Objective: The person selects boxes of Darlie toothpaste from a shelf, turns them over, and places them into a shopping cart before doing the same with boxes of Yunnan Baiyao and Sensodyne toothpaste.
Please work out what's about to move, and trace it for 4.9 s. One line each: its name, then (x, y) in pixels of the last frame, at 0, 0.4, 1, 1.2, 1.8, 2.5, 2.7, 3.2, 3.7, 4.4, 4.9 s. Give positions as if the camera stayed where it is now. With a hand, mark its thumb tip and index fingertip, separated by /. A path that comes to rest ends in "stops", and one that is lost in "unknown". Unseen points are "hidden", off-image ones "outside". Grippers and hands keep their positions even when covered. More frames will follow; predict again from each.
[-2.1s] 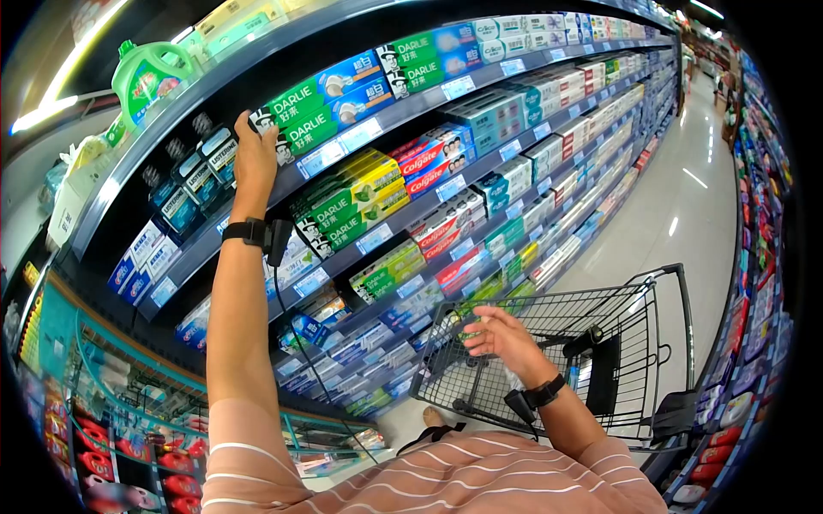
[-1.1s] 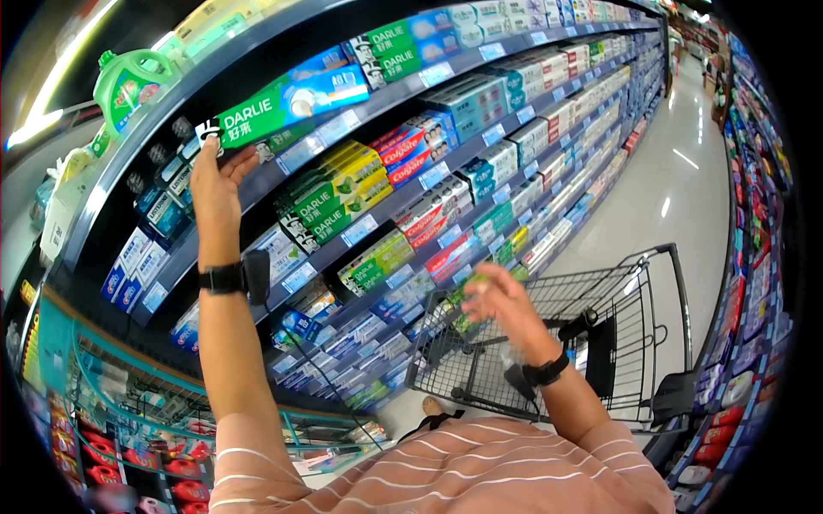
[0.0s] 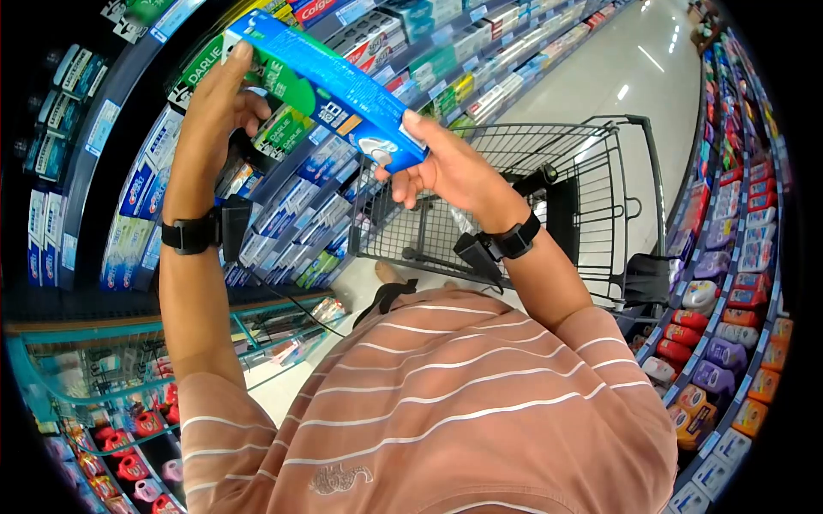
green and blue Darlie toothpaste box: (328, 93) (320, 95) (308, 100) (310, 74) (247, 4) outside outside outside hidden hidden hidden
green and dark blue Darlie toothpaste box: (537, 215) (537, 215) (537, 215) (537, 215) (537, 215) (537, 215) (537, 215) (537, 215) (537, 215) (524, 240) (519, 240)
left hand: (249, 47)/(264, 72) (227, 61)/(260, 72) (194, 78)/(220, 76) (200, 81)/(222, 64) (133, 36)/(149, 33) outside/(99, 6) unknown
right hand: (411, 114)/(376, 136) (410, 113)/(379, 131) (402, 123)/(389, 85) (409, 107)/(405, 44) (409, 36)/outside (402, 119)/(406, 61) (400, 123)/(404, 67) (400, 134)/(403, 83) (517, 116)/(510, 115) (520, 227)/(530, 229) (514, 233)/(523, 233)

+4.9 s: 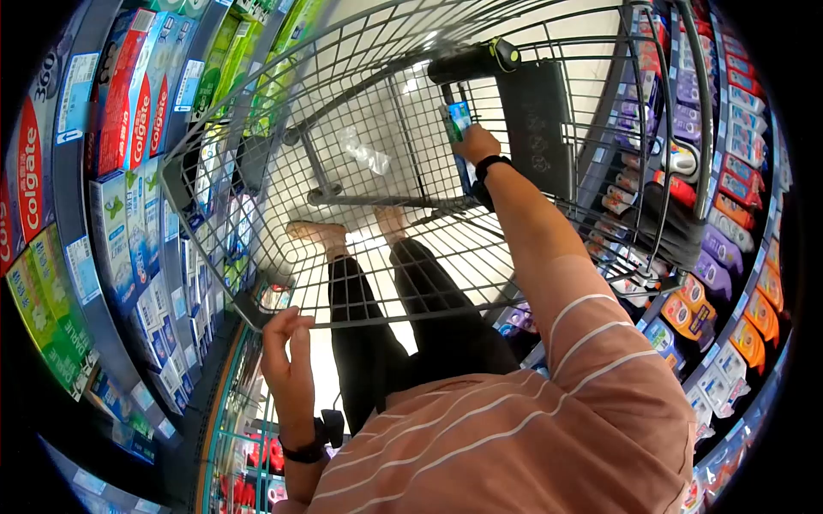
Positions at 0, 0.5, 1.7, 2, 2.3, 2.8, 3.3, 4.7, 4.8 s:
green and dark blue Darlie toothpaste box: (462, 144) (375, 169) outside outside outside outside outside (214, 495) (210, 489)
left hand: (299, 329)/(294, 312) (256, 373)/(249, 347) outside/(170, 494) outside/(182, 497) outside/(190, 498) outside/(196, 502) outside/(198, 490) (139, 473)/(141, 446) (136, 474)/(136, 448)
right hand: (456, 146)/(468, 139) (384, 151)/(387, 151) outside/(227, 513) outside/(230, 513) outside/(230, 501) outside/(230, 490) outside/(232, 480) (255, 492)/(240, 460) (256, 489)/(239, 453)

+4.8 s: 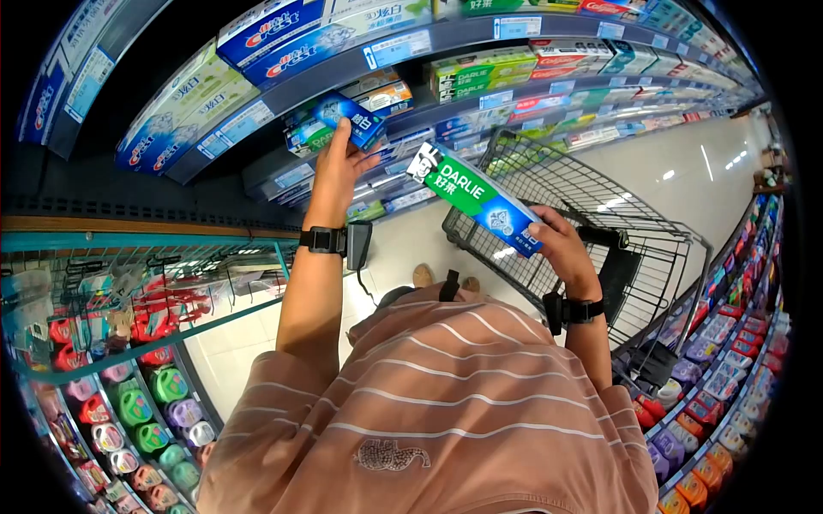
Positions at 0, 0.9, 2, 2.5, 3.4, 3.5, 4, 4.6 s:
green and dark blue Darlie toothpaste box: (476, 199) (388, 155) (404, 92) (390, 82) (396, 87) stops
green and blue Darlie toothpaste box: (347, 118) (296, 181) (340, 180) (335, 183) (394, 178) (393, 182) (384, 182) (380, 148)
left hand: (345, 120)/(364, 128) (318, 227)/(325, 215) (318, 221)/(364, 192) (324, 232)/(355, 210) (338, 170)/(370, 166) (338, 173)/(368, 166) (331, 175)/(360, 169) (366, 155)/(381, 156)
right hand: (532, 225)/(523, 214) (454, 167)/(448, 162) (422, 99)/(435, 89) (388, 96)/(416, 70) (457, 171)/(425, 182) (455, 172)/(423, 187) (443, 169)/(412, 184) (410, 164)/(416, 136)

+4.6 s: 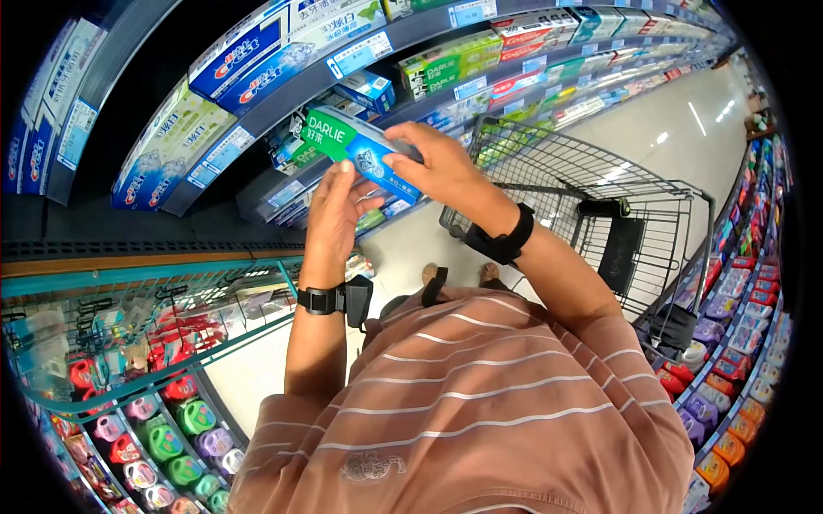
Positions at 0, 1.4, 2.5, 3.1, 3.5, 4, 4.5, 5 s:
green and dark blue Darlie toothpaste box: (364, 90) (343, 104) (339, 116) (356, 149) (411, 163) (440, 173) (376, 149) (251, 162)
green and blue Darlie toothpaste box: (359, 153) (274, 145) (274, 159) (331, 189) (400, 197) (430, 208) (365, 183) (225, 187)
green, blue and orange Darlie toothpaste box: (324, 118) (324, 118) (324, 118) (324, 118) (330, 126) (337, 113) (326, 104) (329, 102)
left hand: (344, 161)/(361, 161) (349, 129)/(359, 122) (316, 128)/(349, 118) (380, 178)/(395, 166) (314, 150)/(272, 128) (320, 138)/(287, 106) (292, 134)/(270, 128) (302, 245)/(289, 236)
right hand: (389, 163)/(391, 136) (357, 120)/(360, 74) (363, 134)/(382, 90) (389, 205)/(400, 154) (436, 217)/(447, 172) (460, 234)/(476, 180) (428, 205)/(431, 140) (315, 154)/(284, 118)

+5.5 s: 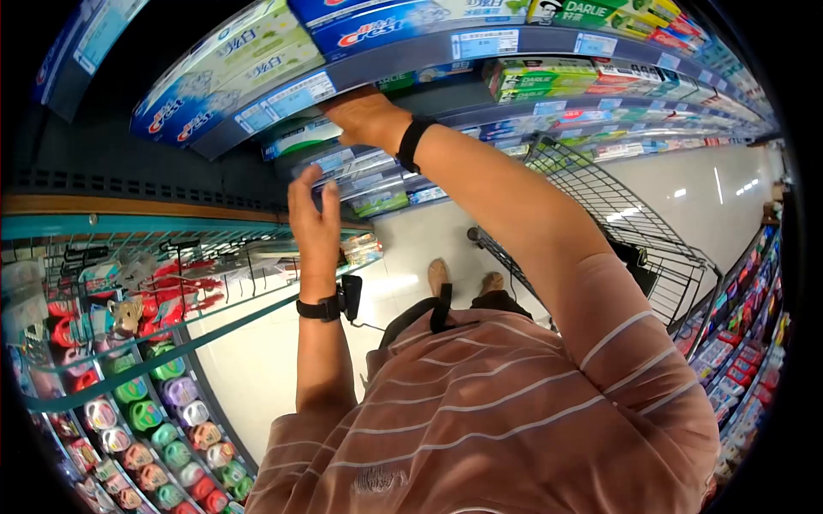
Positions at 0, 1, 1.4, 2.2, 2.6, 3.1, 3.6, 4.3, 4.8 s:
green and dark blue Darlie toothpaste box: (312, 128) (380, 125) (381, 150) stops
green and blue Darlie toothpaste box: (315, 140) (340, 140) stops
green, blue and orange Darlie toothpaste box: (418, 76) (418, 76) (418, 76) (419, 74) (419, 71) (421, 69) (423, 72) (417, 71) (491, 158)
left hand: (330, 183)/(318, 170) (361, 137)/(324, 96) (382, 114)/(331, 86) (391, 84)/(365, 60) (405, 82)/(394, 56) (408, 82)/(397, 54) (409, 77)/(396, 51) (395, 87)/(378, 63) (457, 182)/(450, 139)
right hand: (341, 133)/(319, 100) (460, 175)/(463, 148) (492, 208)/(496, 187) (503, 227)/(507, 213) (511, 233)/(517, 220) (509, 231)/(515, 220) (521, 231)/(524, 221) (511, 226)/(515, 214) (547, 182)/(552, 140)

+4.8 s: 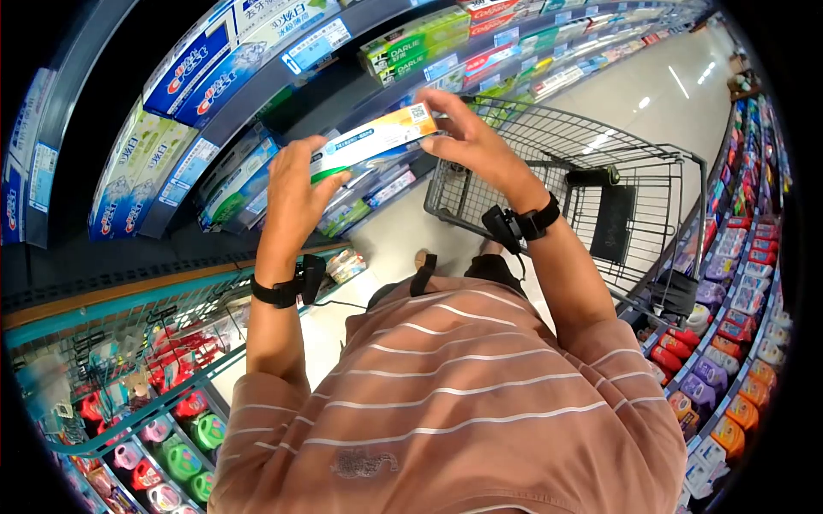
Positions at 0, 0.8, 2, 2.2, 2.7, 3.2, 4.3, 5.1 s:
green, blue and orange Darlie toothpaste box: (364, 143) (392, 145) (377, 148) (376, 151) (371, 161) (370, 161) (402, 141) (514, 96)
left hand: (344, 178)/(322, 144) (335, 180)/(310, 133) (318, 182)/(298, 138) (311, 174)/(294, 140) (299, 171)/(293, 151) (301, 172)/(292, 149) (298, 133)/(315, 109) (426, 85)/(400, 26)
right hand: (425, 140)/(423, 98) (468, 110)/(445, 132) (461, 110)/(432, 132) (461, 111)/(432, 141) (456, 118)/(426, 152) (456, 119)/(427, 151) (493, 164)/(473, 128) (609, 146)/(594, 79)

